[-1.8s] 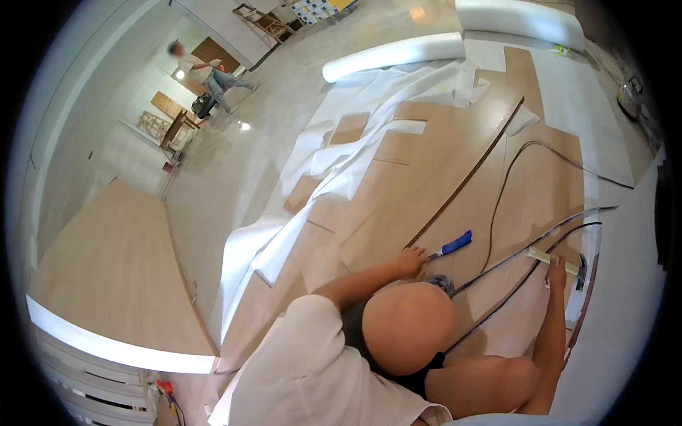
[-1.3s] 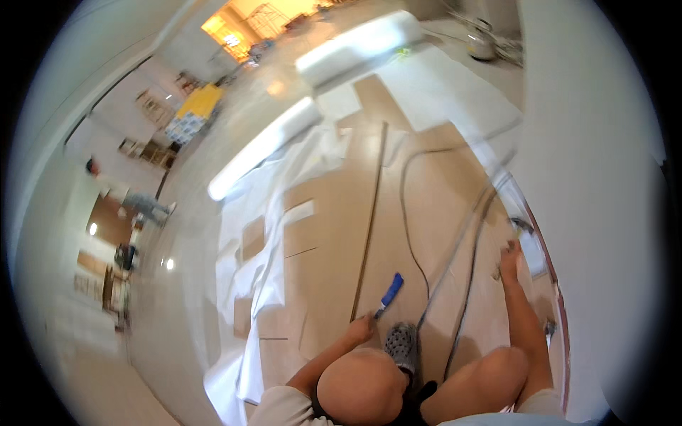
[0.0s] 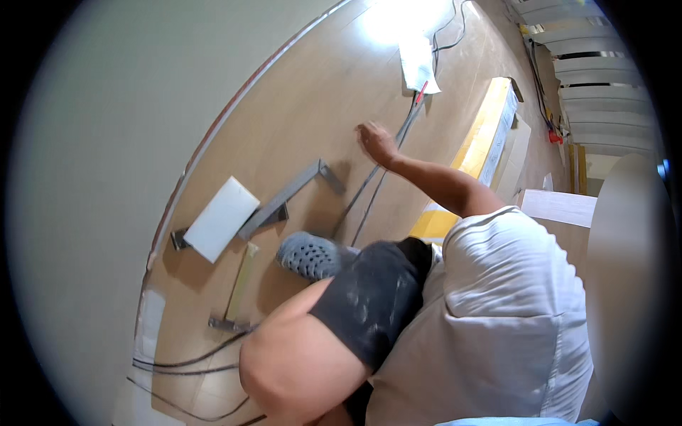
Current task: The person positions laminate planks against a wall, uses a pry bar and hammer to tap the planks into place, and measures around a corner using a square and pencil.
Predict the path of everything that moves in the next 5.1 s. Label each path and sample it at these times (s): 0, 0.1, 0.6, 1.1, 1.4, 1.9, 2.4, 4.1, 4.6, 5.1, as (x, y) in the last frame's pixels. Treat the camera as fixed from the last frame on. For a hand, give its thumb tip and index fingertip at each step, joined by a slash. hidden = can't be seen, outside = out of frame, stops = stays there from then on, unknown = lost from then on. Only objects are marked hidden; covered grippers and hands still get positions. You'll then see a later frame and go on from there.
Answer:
red pencil: (422, 92) (422, 92) (414, 92) (319, 156) (251, 246) (252, 241) outside hidden hidden hidden
left hand: (298, 332)/(290, 331) (298, 325)/(290, 324) (268, 295)/(263, 294) (204, 364)/(200, 357) outside outside (303, 420)/(303, 417) outside unknown
right hand: (361, 134)/(359, 130) (396, 108)/(398, 103) (408, 101)/(412, 100) (341, 158)/(338, 155) (274, 224)/(264, 223) (257, 216)/(259, 210) outside unknown

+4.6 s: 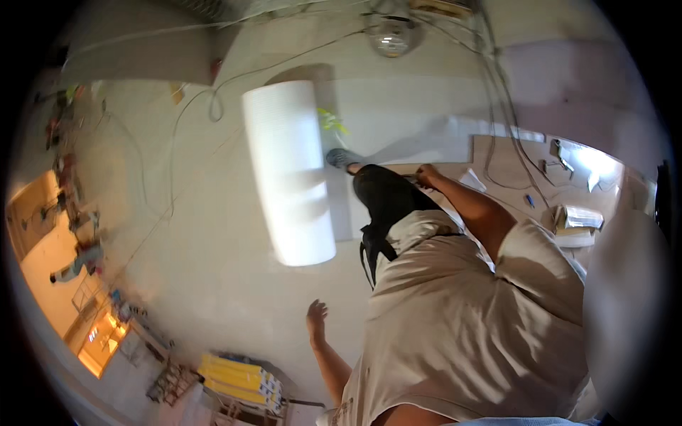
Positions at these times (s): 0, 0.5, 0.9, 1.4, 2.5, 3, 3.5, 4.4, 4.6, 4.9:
large white foam underlay roll: (290, 173) (290, 173) (290, 173) (290, 173) (254, 156) (242, 157) (217, 168) stops
thin orange wire: (176, 202) (176, 202) (176, 202) (176, 202) (156, 83) (148, 83) (149, 103) (285, 100) stops
bunch of yellow-green tape strips: (334, 122) (334, 122) (334, 122) (334, 122) (334, 122) (334, 122) (334, 122) (316, 110) (302, 89) (306, 85)
left hand: (318, 304)/(318, 299) (291, 297)/(293, 293) (212, 245)/(215, 244) (185, 185)/(192, 183) (145, 95)/(150, 86) (128, 104)/(134, 93) (139, 117)/(142, 110) (247, 152)/(247, 148) stops
right hand: (411, 174)/(414, 178) (356, 130)/(358, 132) (371, 134)/(372, 138) (327, 174)/(332, 175) (271, 177)/(284, 172) (235, 190)/(247, 183) (309, 186)/(310, 187) (320, 120)/(321, 116) (310, 100)/(312, 94) (312, 88)/(314, 86)

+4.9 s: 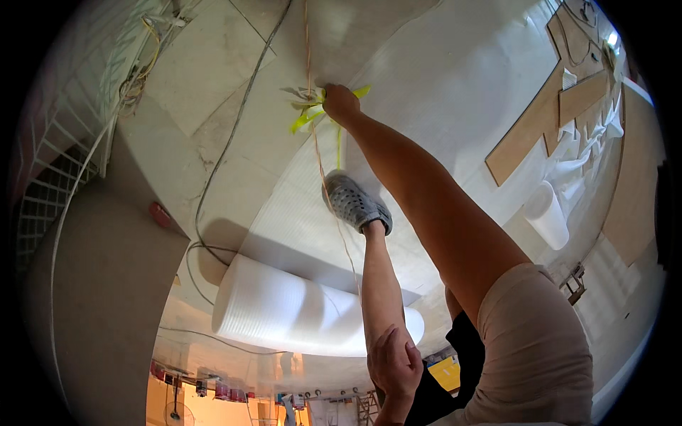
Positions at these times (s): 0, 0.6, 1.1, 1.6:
bunch of yellow-green tape strips: (318, 106) outside hidden hidden
left hand: (409, 343)/(397, 331) (410, 319)/(404, 321) (377, 327)/(373, 319) (296, 346)/(287, 339)
right hand: (328, 101)/(326, 95) outside (526, 264)/(524, 265) (540, 296)/(532, 295)

